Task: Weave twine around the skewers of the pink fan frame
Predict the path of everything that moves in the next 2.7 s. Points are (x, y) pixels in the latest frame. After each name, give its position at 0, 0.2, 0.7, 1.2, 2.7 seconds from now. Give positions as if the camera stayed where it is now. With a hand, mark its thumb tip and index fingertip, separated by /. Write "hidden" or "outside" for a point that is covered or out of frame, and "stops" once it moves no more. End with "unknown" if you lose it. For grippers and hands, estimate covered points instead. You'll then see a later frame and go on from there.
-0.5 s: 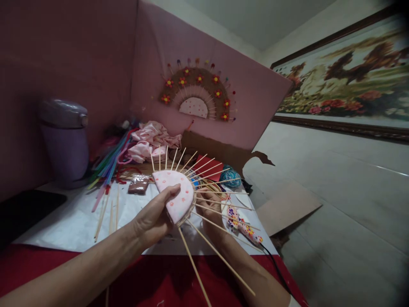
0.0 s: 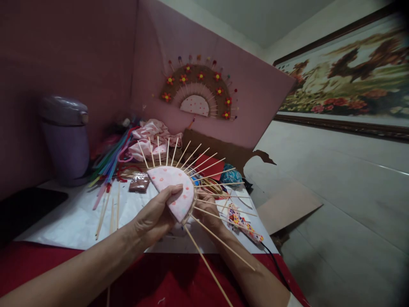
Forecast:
pink semicircular fan frame with skewers: (178, 190) (174, 187) (168, 182) (170, 184) (172, 182)
thin jute twine: (193, 204) (189, 201) (180, 200) (182, 200) (183, 204)
left hand: (184, 189)/(187, 184) (181, 185)/(183, 180) (174, 180)/(177, 175) (175, 181)/(178, 179) (178, 182)/(181, 179)
right hand: (190, 196)/(192, 199) (187, 197)/(187, 197) (187, 215)/(188, 205) (182, 221)/(182, 201) (183, 219)/(182, 210)

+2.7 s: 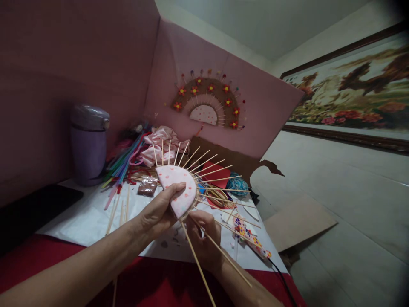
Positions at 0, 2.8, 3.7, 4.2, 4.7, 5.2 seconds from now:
pink semicircular fan frame with skewers: (181, 188) (174, 180) (178, 191) (179, 193) (169, 185) (166, 185)
thin jute twine: (191, 210) (202, 187) (199, 189) (202, 190) (205, 184) (208, 182)
left hand: (187, 188)/(190, 185) (177, 176)/(182, 172) (179, 184)/(186, 183) (182, 185)/(185, 182) (173, 179)/(175, 176) (172, 181)/(175, 181)
right hand: (190, 225)/(190, 216) (234, 189)/(229, 176) (200, 188)/(199, 195) (214, 193)/(210, 193) (229, 189)/(229, 189) (238, 186)/(236, 185)

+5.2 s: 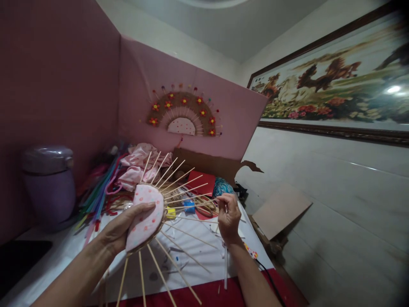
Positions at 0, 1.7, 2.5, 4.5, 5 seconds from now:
pink semicircular fan frame with skewers: (149, 215) (159, 226) (166, 229) (159, 225) (165, 231)
thin jute twine: (192, 201) (176, 221) (183, 221) (196, 203) hidden
left hand: (155, 209)/(158, 208) (161, 211)/(168, 210) (168, 215)/(173, 215) (166, 212)/(167, 211) (168, 218)/(173, 219)
right hand: (220, 200)/(218, 200) (178, 226)/(173, 223) (177, 221)/(178, 227) (219, 202)/(216, 200) unknown

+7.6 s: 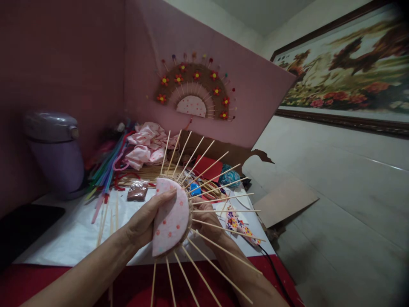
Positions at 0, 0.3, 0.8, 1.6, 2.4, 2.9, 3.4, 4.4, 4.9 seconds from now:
pink semicircular fan frame with skewers: (174, 215) (170, 211) (162, 198) (161, 201) (159, 200) (159, 200) (158, 201) (167, 207) (166, 206)
thin jute twine: (192, 207) (189, 200) (200, 190) (180, 186) (177, 185) (175, 185) (207, 186) (186, 191) (195, 185)
left hand: (176, 195)/(179, 198) (172, 189)/(173, 190) (158, 178)/(159, 179) (156, 177)/(159, 178) (155, 176)/(156, 179) (156, 178)/(156, 179) (156, 178)/(158, 178) (168, 186)/(170, 188) (166, 185)/(167, 186)
right hand: (183, 215)/(188, 209) (191, 199)/(191, 200) (230, 187)/(228, 184) (184, 189)/(186, 196) (182, 194)/(177, 191) (179, 198)/(173, 194) (254, 174)/(244, 177) (190, 190)/(187, 198) (213, 180)/(210, 182)

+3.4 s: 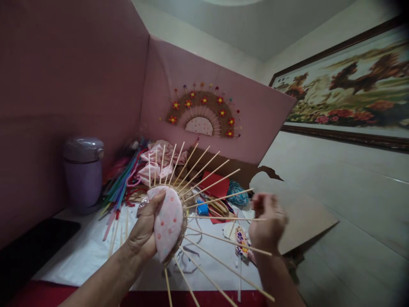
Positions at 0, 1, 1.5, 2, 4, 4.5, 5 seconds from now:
pink semicircular fan frame with skewers: (169, 220) (178, 227) (177, 225) (176, 226) (180, 230) stops
thin jute twine: (216, 206) (196, 210) (204, 204) (215, 200) hidden hidden (194, 206)
left hand: (169, 196)/(170, 197) (179, 204)/(180, 206) (176, 203)/(178, 204) (178, 205)/(179, 206) (181, 206)/(181, 206) (180, 206)/(183, 206) (178, 203)/(181, 202)
right hand: (264, 195)/(253, 198) (199, 208)/(196, 217) (222, 199)/(219, 200) (245, 190)/(243, 192) unknown

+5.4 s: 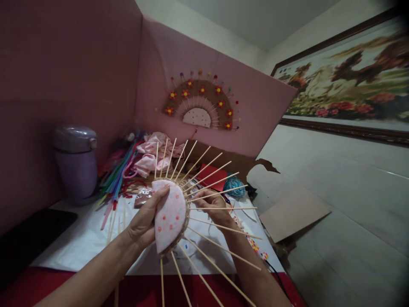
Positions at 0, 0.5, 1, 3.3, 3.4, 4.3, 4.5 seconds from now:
thin jute twine: (191, 197) (196, 193) (202, 191) hidden (187, 195) (187, 202) (187, 202)
right hand: (193, 200)/(195, 202) (204, 190)/(202, 192) (219, 185)/(220, 186) unknown

